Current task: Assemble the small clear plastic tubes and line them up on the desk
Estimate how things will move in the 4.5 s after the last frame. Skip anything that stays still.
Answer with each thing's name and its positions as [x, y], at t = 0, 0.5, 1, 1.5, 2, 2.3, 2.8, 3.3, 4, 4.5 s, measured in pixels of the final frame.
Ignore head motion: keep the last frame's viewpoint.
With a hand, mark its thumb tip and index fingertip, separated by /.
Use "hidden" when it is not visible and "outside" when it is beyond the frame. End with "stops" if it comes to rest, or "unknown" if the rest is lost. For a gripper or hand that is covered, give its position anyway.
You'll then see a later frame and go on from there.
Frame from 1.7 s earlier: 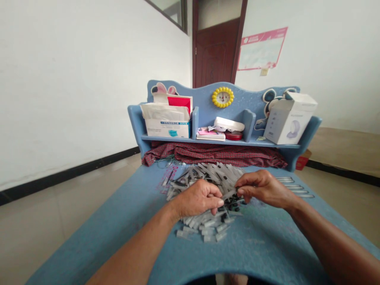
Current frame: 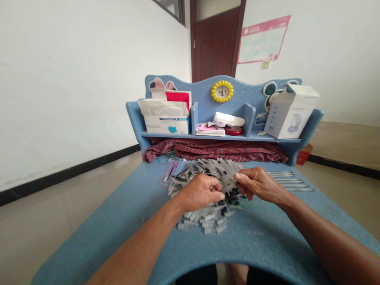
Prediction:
clear plastic pen tube: [227, 184] [225, 189] [218, 180] [210, 171] [205, 170] [205, 171] [202, 169] [203, 170] [205, 171] [210, 177]
small clear pen cap: hidden hidden hidden hidden [232, 196] [236, 184] [237, 185] [221, 192] [221, 187] [222, 185]
left hand: [224, 198]/[221, 200] [221, 198]/[217, 200] [222, 184]/[217, 187] [216, 171]/[212, 174] [211, 166]/[209, 169] [210, 166]/[208, 169] [207, 165]/[205, 167] [207, 165]/[206, 167] [211, 168]/[209, 169] [214, 172]/[210, 179]
right hand: [233, 179]/[244, 194] [229, 182]/[243, 195] [233, 205]/[240, 208] [234, 215]/[232, 218] [235, 203]/[233, 202] [232, 191]/[232, 188] [238, 185]/[238, 185] [223, 196]/[225, 188] [222, 192]/[224, 186] [222, 191]/[223, 190]

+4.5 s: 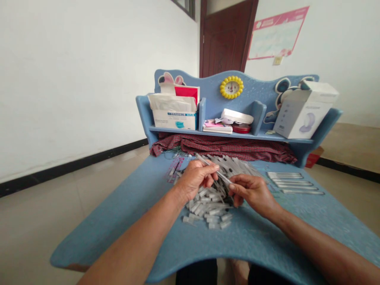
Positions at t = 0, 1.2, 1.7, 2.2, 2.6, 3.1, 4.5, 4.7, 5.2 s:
clear plastic pen tube: [217, 172] [237, 179] [275, 188] [292, 192] [295, 193] [301, 194] stops
clear plastic pen tube: hidden hidden hidden hidden hidden hidden [206, 166] [206, 164] [200, 157]
small clear pen cap: [228, 181] [229, 209] hidden hidden hidden hidden hidden hidden hidden
thin pen refill: hidden hidden hidden hidden hidden hidden [222, 182] [224, 181] [237, 160]
left hand: [220, 168]/[216, 175] [232, 174]/[219, 185] [230, 172]/[225, 186] [228, 177]/[223, 186] [223, 174]/[218, 182] [218, 171]/[215, 179] [210, 161]/[209, 163] [207, 159]/[206, 161] [197, 153]/[196, 156]
right hand: [228, 187]/[229, 187] [234, 192]/[222, 186] [277, 165]/[272, 166] [304, 190]/[294, 191] [263, 189]/[263, 190] [238, 176]/[242, 181] [228, 183]/[227, 180] [229, 184]/[226, 181] [255, 161]/[254, 160]

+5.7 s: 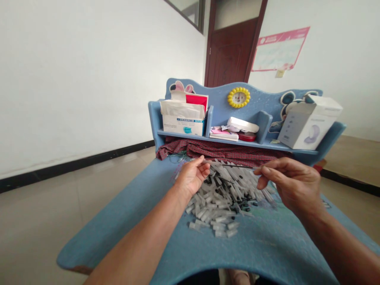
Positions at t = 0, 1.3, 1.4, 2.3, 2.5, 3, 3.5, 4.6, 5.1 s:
clear plastic pen tube: [209, 162] [211, 160] [213, 160] [224, 173] stops
left hand: [203, 157]/[203, 160] [206, 157]/[207, 158] [207, 157]/[209, 159] [220, 167]/[223, 169] [220, 168]/[223, 169] [221, 168]/[223, 170] [220, 166]/[219, 166] stops

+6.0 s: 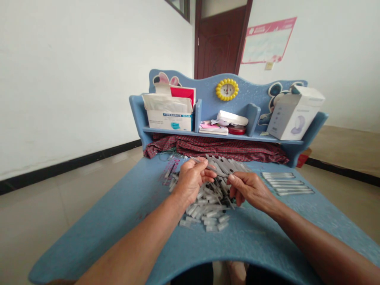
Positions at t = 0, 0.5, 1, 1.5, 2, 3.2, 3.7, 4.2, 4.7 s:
clear plastic pen tube: [213, 168] [213, 168] [214, 167] [216, 164] [225, 173] [239, 168] [248, 163] [249, 168] [248, 169]
small black end plug: hidden hidden hidden hidden [246, 186] [260, 162] [272, 154] [276, 153] [272, 155]
left hand: [209, 162]/[206, 162] [209, 162]/[206, 163] [210, 162]/[207, 162] [210, 161]/[210, 156] [219, 169]/[223, 168] [222, 207]/[220, 210] [226, 202]/[226, 205] [227, 186]/[225, 186] [227, 184]/[225, 185]
right hand: [227, 179]/[230, 191] [228, 179]/[232, 188] [228, 178]/[233, 191] [232, 176]/[234, 185] [229, 184]/[228, 175] [244, 166]/[244, 170] [256, 158]/[256, 163] [260, 159]/[260, 163] [256, 162]/[256, 165]

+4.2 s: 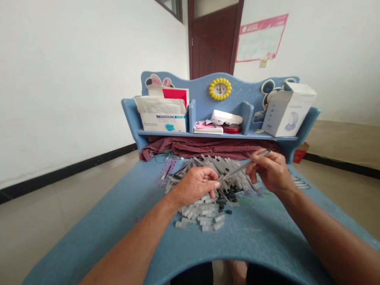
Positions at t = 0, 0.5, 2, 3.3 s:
clear plastic pen tube: [242, 167] [241, 168] [224, 165] [285, 190]
small black end plug: [268, 151] [264, 153] [239, 156] hidden
small clear pen cap: [217, 183] [221, 181] [210, 174] hidden
left hand: [221, 186]/[219, 186] [221, 184]/[219, 185] [214, 170]/[210, 177] [224, 182]/[219, 187]
right hand: [252, 158]/[253, 162] [248, 161]/[249, 164] [226, 175]/[225, 169] [295, 189]/[287, 188]

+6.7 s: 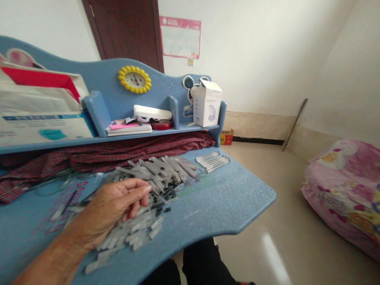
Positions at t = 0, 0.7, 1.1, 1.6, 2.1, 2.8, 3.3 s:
left hand: [153, 189]/[147, 202] [153, 194]/[150, 201] [153, 199]/[151, 205] [156, 213]/[162, 207] [154, 207]/[156, 212] [129, 185]/[131, 183] [127, 180]/[128, 182]

